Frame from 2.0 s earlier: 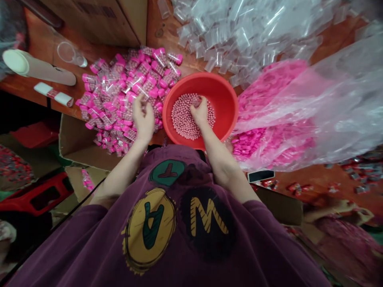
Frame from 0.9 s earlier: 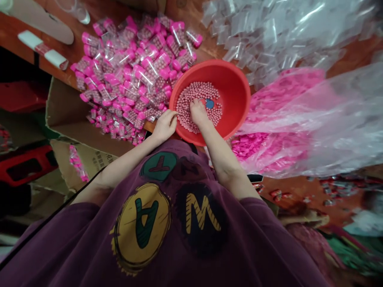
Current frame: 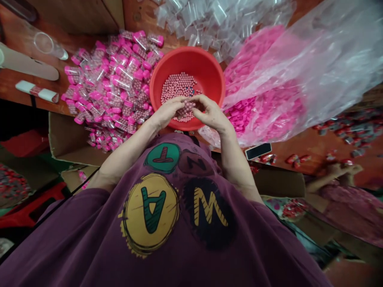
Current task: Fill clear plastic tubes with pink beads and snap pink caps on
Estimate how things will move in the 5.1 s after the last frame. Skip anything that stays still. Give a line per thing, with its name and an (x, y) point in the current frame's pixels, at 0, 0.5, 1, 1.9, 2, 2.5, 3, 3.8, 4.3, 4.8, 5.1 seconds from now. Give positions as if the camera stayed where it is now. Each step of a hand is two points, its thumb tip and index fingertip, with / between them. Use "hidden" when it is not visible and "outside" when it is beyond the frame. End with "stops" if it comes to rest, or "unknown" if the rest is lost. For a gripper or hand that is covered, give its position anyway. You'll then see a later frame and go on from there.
clear plastic tube: (189, 106) (186, 110) (185, 114) (209, 107) (210, 106) (203, 108) (200, 112) (199, 113) (202, 110) stops
pink cap: hidden hidden hidden (229, 108) (226, 101) (211, 101) (205, 106) stops
left hand: (185, 106)/(192, 103) (187, 99)/(188, 107) (192, 105)/(191, 108) (215, 103)/(213, 103) (214, 103)/(213, 101) (215, 104)/(212, 102) (211, 106)/(206, 107) (211, 111)/(207, 109) (214, 109)/(209, 105) (215, 111)/(213, 108) (215, 110)/(209, 105)
right hand: (189, 110)/(186, 102) (188, 108)/(190, 107) (233, 115)/(232, 111) (235, 101)/(230, 101) (229, 100)/(225, 98) (214, 100)/(209, 100) (207, 111)/(199, 106) (210, 115)/(200, 105) (221, 110)/(223, 97) (195, 119)/(208, 97) (196, 120)/(204, 99)

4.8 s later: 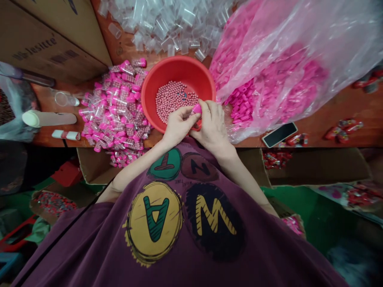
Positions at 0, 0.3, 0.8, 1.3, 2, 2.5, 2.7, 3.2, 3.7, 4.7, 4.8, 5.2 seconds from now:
clear plastic tube: (192, 116) (191, 116) (184, 115) (108, 98) hidden hidden hidden hidden hidden hidden hidden hidden
pink cap: (197, 109) (195, 110) (189, 111) (111, 92) hidden hidden hidden hidden hidden hidden hidden hidden
clear plastic tube: hidden hidden hidden hidden hidden hidden (203, 65) (185, 108) (183, 112) (171, 106) (170, 105) (180, 99)
left hand: (202, 112)/(201, 110) (202, 111)/(197, 107) (192, 109)/(186, 106) (113, 95)/(107, 90) (153, 100)/(150, 83) (153, 102)/(150, 88) (153, 102)/(150, 87) (149, 101)/(149, 82) (177, 110)/(177, 112) (161, 116)/(164, 112) (162, 112)/(160, 106) (176, 106)/(181, 96)
right hand: (187, 124)/(193, 101) (189, 125)/(190, 104) (185, 128)/(192, 103) (193, 124)/(192, 116) (211, 59)/(207, 60) (198, 68)/(203, 60) (202, 61)/(204, 61) (179, 109)/(182, 106) (179, 116)/(179, 109) (167, 111)/(164, 105) (167, 110)/(166, 103) (183, 103)/(180, 91)

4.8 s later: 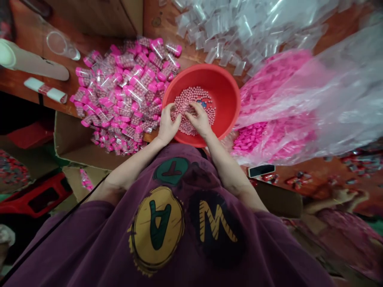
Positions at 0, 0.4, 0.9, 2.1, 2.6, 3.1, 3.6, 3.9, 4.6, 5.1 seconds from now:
clear plastic tube: (187, 108) (206, 111) (205, 127) (198, 135) (199, 131) (188, 125) (198, 124) (201, 129) (205, 120) (222, 115)
left hand: (179, 114)/(180, 106) (199, 116)/(207, 108) (203, 134)/(211, 122) (200, 138)/(203, 131) (203, 124)/(202, 128) (195, 113)/(194, 119) (199, 125)/(204, 118) (207, 123)/(207, 124) (209, 110)/(214, 111) (225, 111)/(231, 104)
right hand: (183, 112)/(184, 104) (208, 118)/(210, 103) (203, 133)/(205, 123) (199, 140)/(199, 133) (215, 127)/(212, 125) (195, 131)/(195, 129) (223, 126)/(219, 123) (238, 139)/(233, 136) (237, 119)/(238, 119) (246, 134)/(246, 132)

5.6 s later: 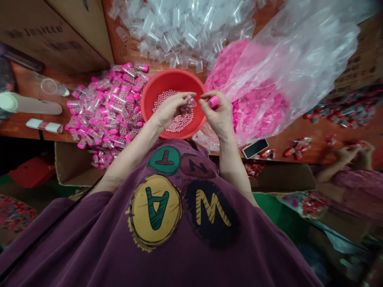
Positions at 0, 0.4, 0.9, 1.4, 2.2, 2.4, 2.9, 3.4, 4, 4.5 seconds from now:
clear plastic tube: (188, 103) (184, 110) (180, 108) (182, 111) (181, 114) (181, 113) (178, 115) (181, 115) stops
pink cap: (214, 102) (197, 109) (191, 101) (187, 104) (184, 107) (184, 106) (181, 110) (185, 110) stops
left hand: (189, 100)/(195, 96) (187, 107)/(192, 105) (181, 109)/(186, 100) (185, 105)/(185, 104) (186, 105)/(185, 106) (187, 104)/(184, 107) (186, 109)/(181, 110) (185, 112)/(182, 110) (187, 113)/(185, 110) (187, 113)/(184, 113)
right hand: (198, 100)/(199, 101) (187, 110)/(189, 109) (191, 104)/(189, 98) (187, 106)/(188, 103) (186, 107)/(184, 103) (185, 108)/(182, 104) (180, 116)/(177, 109) (181, 115)/(183, 103) (179, 121)/(181, 103) (179, 122)/(182, 109)

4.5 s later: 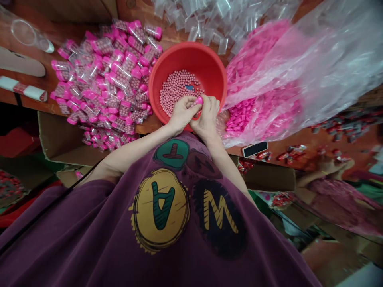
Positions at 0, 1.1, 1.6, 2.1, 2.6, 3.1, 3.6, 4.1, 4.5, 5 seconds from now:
clear plastic tube: hidden (188, 101) (179, 94) (175, 98) (188, 100) (189, 106) (191, 104) (188, 108) (170, 104) (186, 111)
left hand: (202, 104)/(198, 102) (164, 99)/(161, 98) (159, 107)/(162, 105) (173, 104)/(173, 95) (186, 99)/(192, 95) (187, 101)/(192, 101) (189, 106)/(193, 100) (188, 107)/(190, 106) (172, 94)/(173, 100) (191, 105)/(190, 107)
right hand: (190, 112)/(196, 97) (185, 106)/(187, 101) (176, 95)/(177, 98) unknown

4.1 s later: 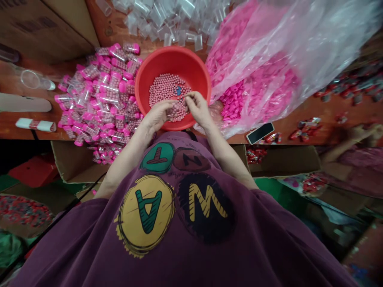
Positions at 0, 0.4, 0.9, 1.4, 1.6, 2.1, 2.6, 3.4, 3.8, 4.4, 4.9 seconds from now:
clear plastic tube: (177, 107) (158, 107) (174, 110) (182, 111) (180, 111) (184, 104) (180, 102) (178, 110) (172, 106) (180, 109) (179, 112)
pink cap: hidden hidden hidden hidden (212, 108) (190, 95) (183, 94) (180, 104) (175, 99) (185, 102) (183, 106)
left hand: (175, 105)/(177, 105) (158, 97)/(160, 103) (176, 102)/(177, 105) (185, 104)/(185, 106) (181, 105)/(183, 106) (186, 101)/(186, 100) (185, 97)/(183, 97) (183, 103)/(185, 103) (175, 94)/(177, 100) (187, 103)/(185, 103) (185, 108)/(185, 107)
right hand: (181, 102)/(180, 101) (198, 104)/(194, 104) (208, 104)/(208, 104) (212, 118)/(210, 112) (206, 114)/(206, 113) (189, 103)/(188, 98) (186, 98)/(185, 90) (184, 108)/(177, 104) (195, 109)/(196, 101) (174, 117)/(183, 99) (176, 120)/(180, 103)

